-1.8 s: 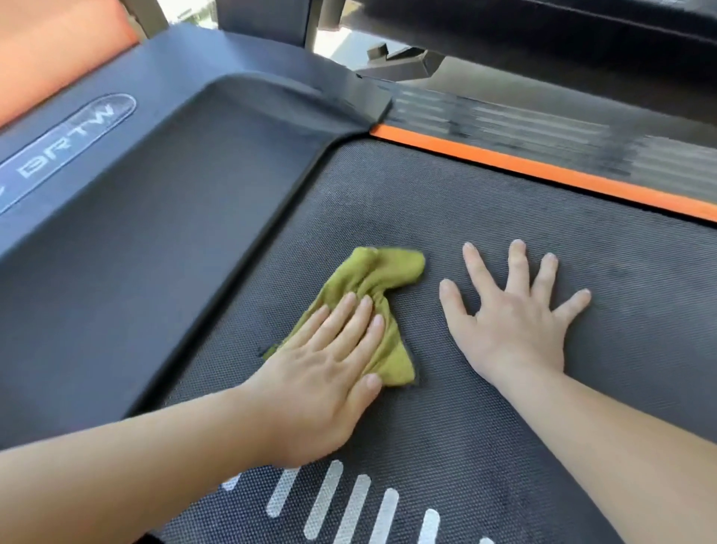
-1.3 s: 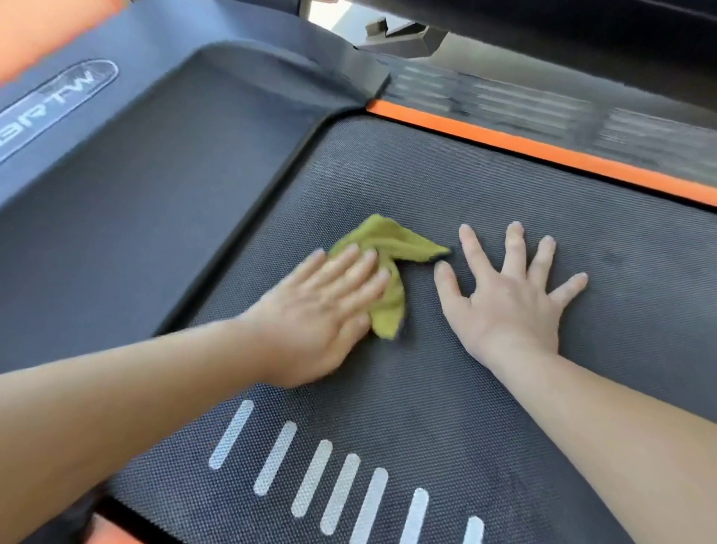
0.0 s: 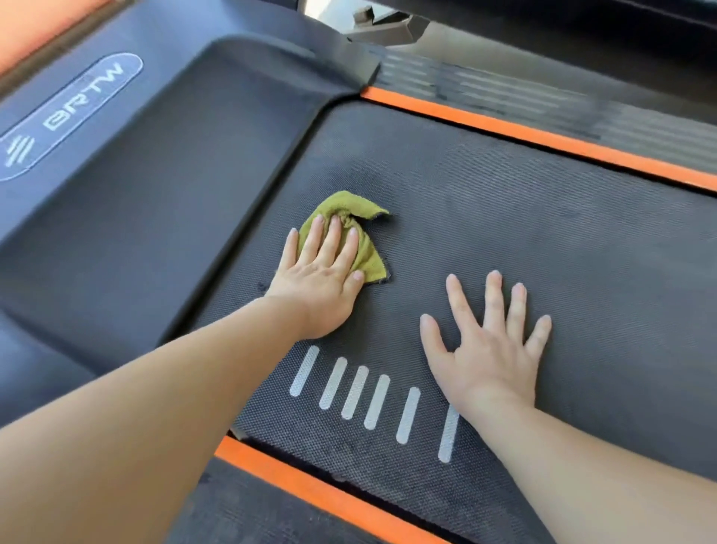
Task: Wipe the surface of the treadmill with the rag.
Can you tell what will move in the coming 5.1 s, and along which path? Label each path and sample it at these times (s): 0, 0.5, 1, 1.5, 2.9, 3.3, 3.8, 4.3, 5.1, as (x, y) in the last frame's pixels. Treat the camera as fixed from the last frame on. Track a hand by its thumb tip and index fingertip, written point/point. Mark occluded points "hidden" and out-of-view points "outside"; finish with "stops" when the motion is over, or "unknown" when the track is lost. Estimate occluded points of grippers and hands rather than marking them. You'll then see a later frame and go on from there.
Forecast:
green and gray rag: (342, 233) (308, 243) (380, 344) (323, 322) (295, 297) (315, 306) (372, 389) (320, 382) (342, 421)
left hand: (358, 269)/(353, 227) (340, 299)/(337, 256) (365, 401)/(387, 358) (306, 375)/(324, 331) (348, 340)/(337, 304) (357, 355)/(339, 323) (440, 466)/(405, 414) (366, 406)/(310, 374) (429, 427)/(352, 412)
right hand: (430, 319)/(457, 275) (430, 317)/(457, 273) (428, 323)/(456, 276) (429, 319)/(456, 277) (391, 330)/(448, 259) (391, 332)/(448, 260) (439, 329)/(440, 269) (394, 342)/(377, 297) (401, 348)/(380, 314)

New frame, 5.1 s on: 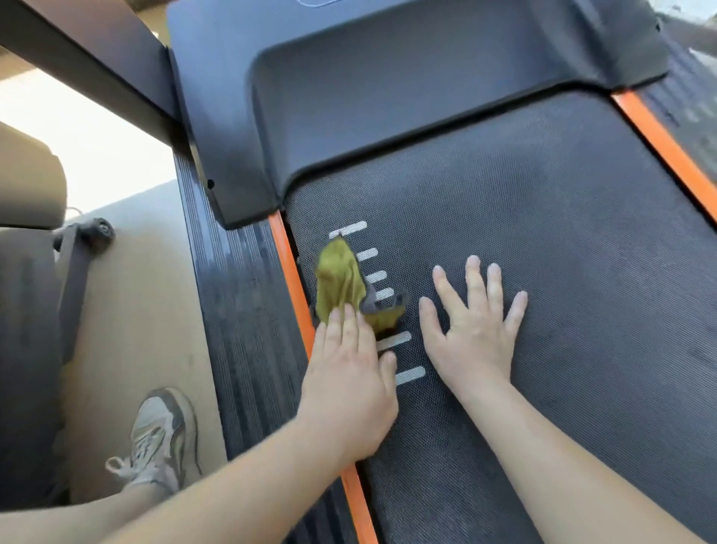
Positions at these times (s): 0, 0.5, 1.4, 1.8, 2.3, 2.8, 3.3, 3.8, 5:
green and gray rag: (347, 297) (368, 311) (504, 321) (506, 263) (520, 261) (533, 253) (562, 256) (628, 253) (603, 225)
left hand: (387, 348)/(359, 305) (384, 372)/(415, 328) (383, 343)/(380, 300) (366, 335)/(358, 285) (362, 342)/(358, 290) (355, 345)/(358, 289) (354, 340)/(358, 287) (366, 315)/(368, 290) (478, 323)/(472, 250)
right hand: (426, 302)/(436, 272) (388, 307)/(403, 305) (419, 337)/(421, 295) (443, 246)/(470, 208) (453, 263)/(497, 225) (486, 260)/(495, 226) (508, 255)/(521, 226) (571, 241)/(586, 217) (545, 250)/(543, 215)

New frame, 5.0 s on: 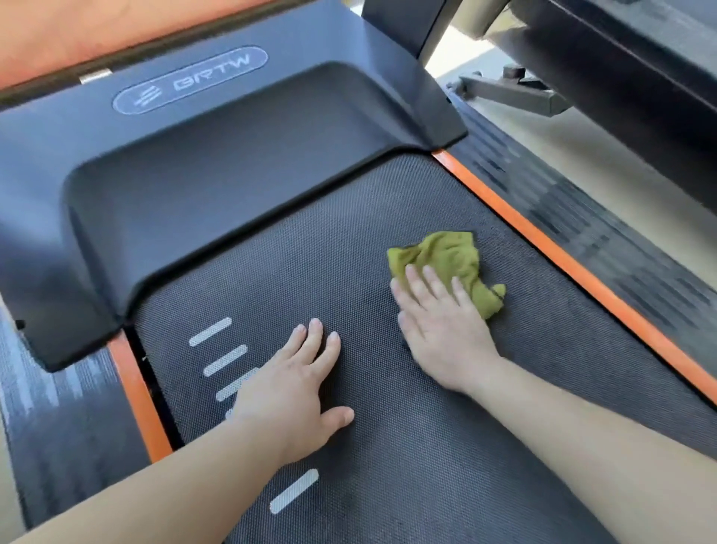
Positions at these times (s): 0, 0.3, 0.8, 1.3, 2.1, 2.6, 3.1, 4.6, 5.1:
green and gray rag: (446, 273) (449, 247) (377, 250) (457, 252) (535, 292) (513, 295) (519, 315) (467, 368) (536, 350)
left hand: (359, 400)/(340, 323) (330, 354)/(314, 275) (328, 357)/(307, 279) (327, 360)/(306, 281) (359, 391)/(347, 328) (358, 392)/(347, 327) (358, 392)/(348, 328) (371, 424)/(367, 357) (395, 438)/(381, 364)
right hand: (404, 307)/(399, 271) (416, 262)/(427, 223) (352, 267)/(342, 236) (445, 276)/(436, 245) (491, 303)/(493, 279) (480, 311)/(480, 285) (470, 321)/(473, 297) (446, 430)/(426, 383) (507, 392)/(484, 354)

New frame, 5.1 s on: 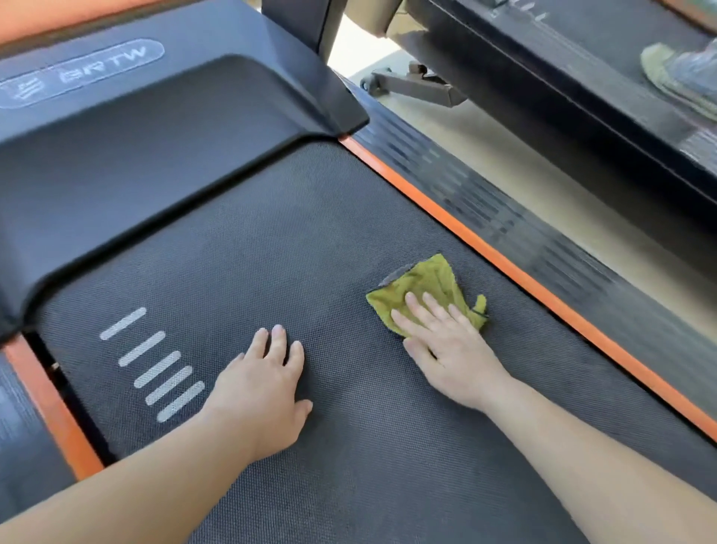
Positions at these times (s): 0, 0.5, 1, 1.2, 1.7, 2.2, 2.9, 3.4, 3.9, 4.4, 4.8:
green and gray rag: (428, 298) (454, 296) (453, 311) (451, 313) (323, 311) (365, 330) (225, 422) (218, 493) (266, 415) (227, 372) (272, 497)
left hand: (314, 392)/(299, 331) (310, 395)/(296, 335) (263, 384)/(272, 333) (223, 411)/(224, 353) (202, 418)/(205, 355) (199, 432)/(196, 373) (148, 494)/(166, 399) (119, 532)/(132, 434) (181, 509)/(206, 422) (274, 409)/(255, 354) outside/(285, 495)
right hand: (406, 336)/(390, 310) (433, 322)/(424, 297) (424, 321)/(423, 295) (395, 306)/(405, 287) (278, 343)/(281, 311) (311, 352)/(321, 322) (224, 500)/(202, 473) outside (247, 497)/(237, 455) (375, 414)/(376, 374) (363, 425)/(376, 377)

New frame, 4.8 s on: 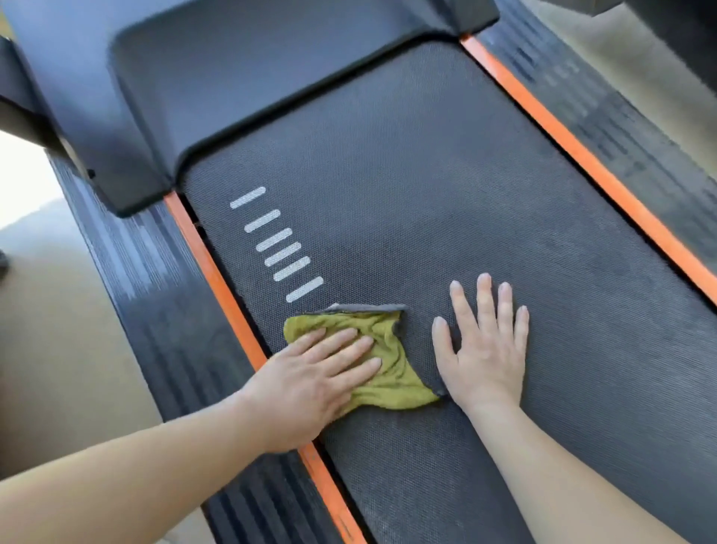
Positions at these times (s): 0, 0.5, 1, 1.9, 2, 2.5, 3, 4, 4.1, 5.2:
green and gray rag: (358, 357) (328, 292) (315, 322) (377, 315) (377, 290) (395, 248) (443, 273) (520, 191) (570, 223) (549, 191)
left hand: (346, 395)/(368, 358) (314, 318)/(318, 279) (314, 360)/(303, 316) (396, 376)/(435, 340) (376, 342)/(409, 304) (399, 255)/(395, 258) (469, 323)/(481, 284) (582, 212)/(576, 185) (610, 265)/(625, 244) (545, 229)/(536, 211)
right hand: (443, 321)/(461, 285) (443, 320)/(463, 284) (443, 319)/(463, 284) (483, 347)/(496, 304) (481, 346)/(498, 303) (485, 329)/(489, 303) (529, 309)/(574, 268) (520, 320)/(563, 275) (520, 320)/(556, 280) (521, 319)/(572, 271)

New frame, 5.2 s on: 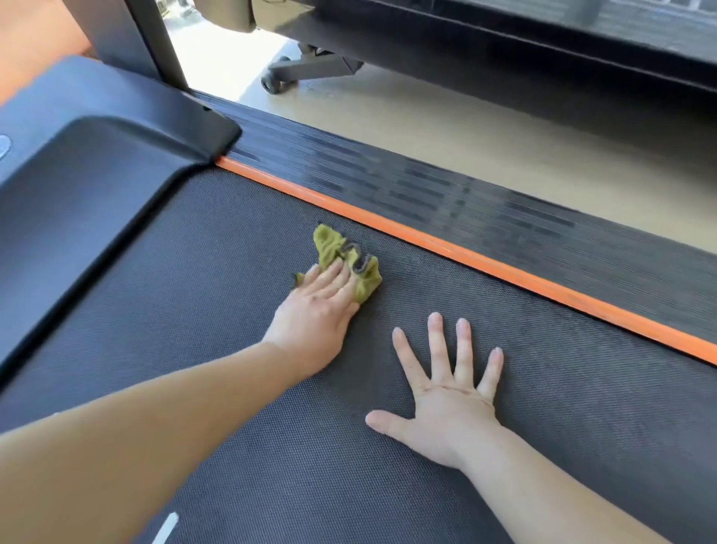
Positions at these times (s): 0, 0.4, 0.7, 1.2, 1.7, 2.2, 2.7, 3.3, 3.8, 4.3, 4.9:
green and gray rag: (342, 265) (373, 302) (310, 287) (433, 304) (410, 283) (361, 255) (302, 356) (293, 371) (339, 375) (408, 369) (466, 305)
left hand: (352, 305)/(348, 283) (368, 350)/(372, 324) (329, 328)/(330, 311) (427, 358)/(436, 327) (373, 307)/(391, 283) (352, 296)/(356, 266) (332, 422)/(338, 380) (347, 420)/(331, 369) (365, 427)/(376, 375) (413, 408)/(425, 351) (501, 367)/(512, 322)
right hand: (367, 418)/(398, 332) (366, 424)/(398, 333) (387, 383)/(432, 311) (410, 425)/(474, 328) (409, 426)/(472, 329) (408, 427)/(475, 328) (406, 426)/(477, 327) (408, 478)/(456, 364) (407, 477)/(455, 366) (502, 412)/(534, 363) (470, 450)/(525, 366)

